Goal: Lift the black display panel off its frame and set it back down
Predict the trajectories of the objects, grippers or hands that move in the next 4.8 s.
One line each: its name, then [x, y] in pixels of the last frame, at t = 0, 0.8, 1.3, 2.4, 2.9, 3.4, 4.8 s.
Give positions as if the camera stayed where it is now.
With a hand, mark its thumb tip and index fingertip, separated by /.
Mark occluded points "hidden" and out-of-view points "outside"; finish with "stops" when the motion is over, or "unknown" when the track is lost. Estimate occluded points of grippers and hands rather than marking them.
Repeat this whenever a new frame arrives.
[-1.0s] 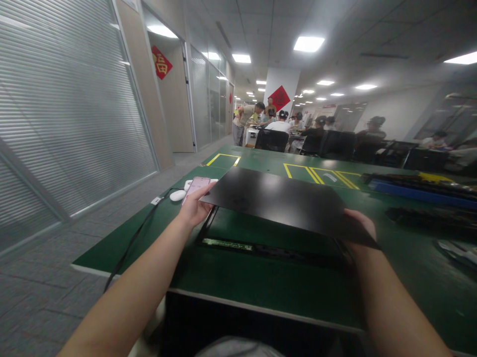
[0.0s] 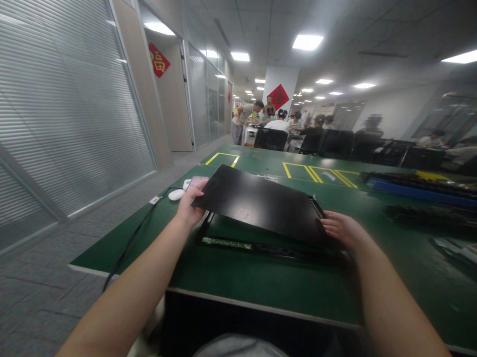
black display panel: [261, 202] [266, 207] [267, 210] [268, 215] stops
left hand: [204, 195]/[210, 182] [216, 203]/[213, 184] [218, 208]/[218, 191] [218, 212]/[220, 198] stops

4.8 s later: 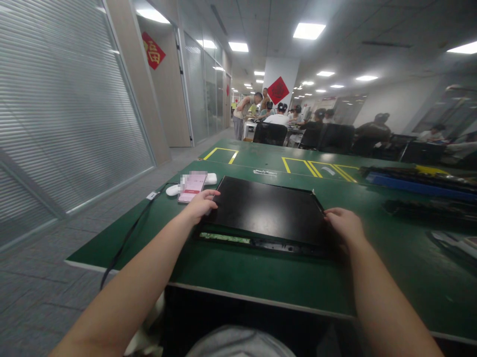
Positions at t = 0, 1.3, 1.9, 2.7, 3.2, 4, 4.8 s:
left hand: [218, 208]/[220, 195] [221, 205]/[220, 199] [220, 208]/[220, 205] [218, 206]/[219, 206] [216, 205]/[218, 207] [209, 206]/[219, 205] [231, 234]/[238, 222]
right hand: [328, 216]/[324, 214] [330, 216]/[325, 214] [330, 216]/[325, 214] [329, 217]/[324, 215] [328, 217]/[325, 215] [329, 217]/[325, 215] [316, 217]/[309, 209]

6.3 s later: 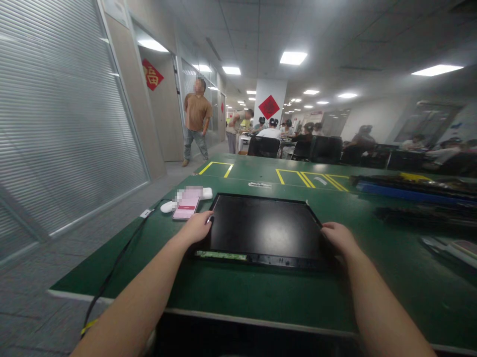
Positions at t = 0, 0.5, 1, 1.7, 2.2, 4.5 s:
left hand: [210, 221]/[215, 214] [206, 220]/[215, 210] [211, 216]/[213, 205] [219, 220]/[219, 208] [218, 217]/[219, 205] [221, 207]/[220, 196]

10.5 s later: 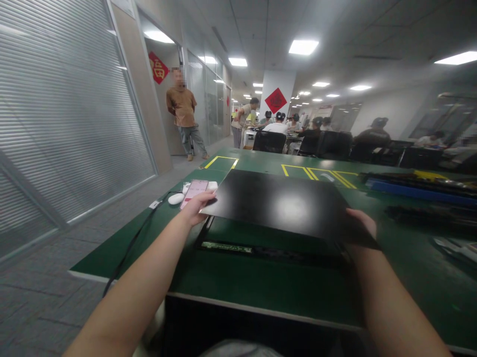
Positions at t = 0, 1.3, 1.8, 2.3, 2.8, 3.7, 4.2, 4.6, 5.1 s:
black display panel: [279, 202] [264, 207] [265, 209] [266, 211] stops
left hand: [217, 195]/[223, 192] [216, 201]/[218, 193] [219, 204]/[223, 195] [219, 205]/[223, 197] [221, 206]/[223, 198] stops
right hand: [345, 212]/[347, 210] [328, 214]/[325, 211] [332, 215]/[331, 213] [330, 218]/[330, 215] [329, 219]/[330, 215] [330, 222]/[328, 221] stops

